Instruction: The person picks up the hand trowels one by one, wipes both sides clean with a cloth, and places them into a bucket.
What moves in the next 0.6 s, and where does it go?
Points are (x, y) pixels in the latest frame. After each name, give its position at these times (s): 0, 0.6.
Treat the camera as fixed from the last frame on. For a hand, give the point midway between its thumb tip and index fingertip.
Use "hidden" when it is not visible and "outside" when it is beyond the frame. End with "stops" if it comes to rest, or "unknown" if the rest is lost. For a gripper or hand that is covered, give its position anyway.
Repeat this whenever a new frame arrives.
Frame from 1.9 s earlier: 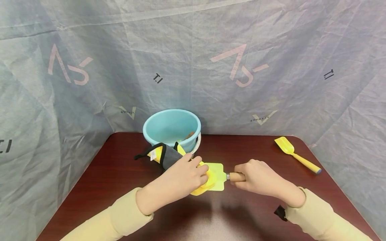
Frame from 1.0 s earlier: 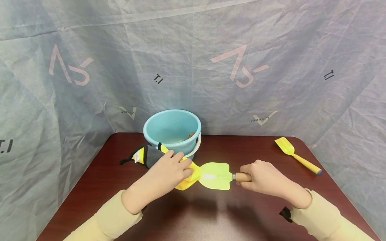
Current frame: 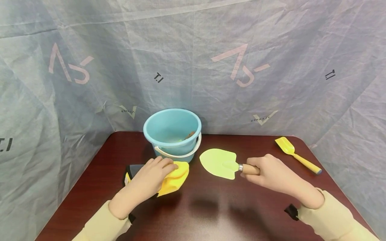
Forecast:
yellow and grey cloth: (160, 178) (180, 181)
left hand: (171, 171) (187, 165)

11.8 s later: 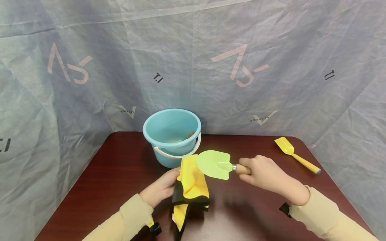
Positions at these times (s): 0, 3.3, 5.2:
yellow and grey cloth: (191, 185) hidden (167, 178)

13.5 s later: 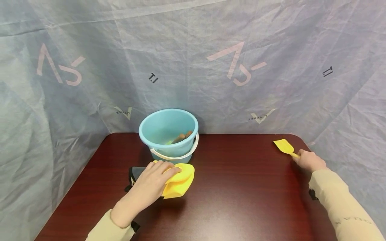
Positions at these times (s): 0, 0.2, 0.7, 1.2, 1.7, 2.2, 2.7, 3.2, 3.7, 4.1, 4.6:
yellow and grey cloth: (165, 181) (165, 181) (162, 182) (159, 182) (158, 181) (158, 176) (159, 168) (162, 162) (174, 162) (183, 168) (185, 171)
yellow plastic shovel with blue tip: (294, 155) (293, 154) (288, 153) (283, 148) (273, 148) (259, 153) (245, 162) (232, 173) (224, 180) (219, 182) (220, 183)
left hand: (173, 174) (172, 174) (171, 175) (168, 175) (167, 173) (166, 169) (168, 163) (173, 159) (186, 162) (197, 170) (202, 179)
right hand: (296, 158) (296, 158) (294, 159) (292, 156) (284, 157) (272, 162) (258, 170) (247, 179) (239, 184) (233, 185) (234, 186)

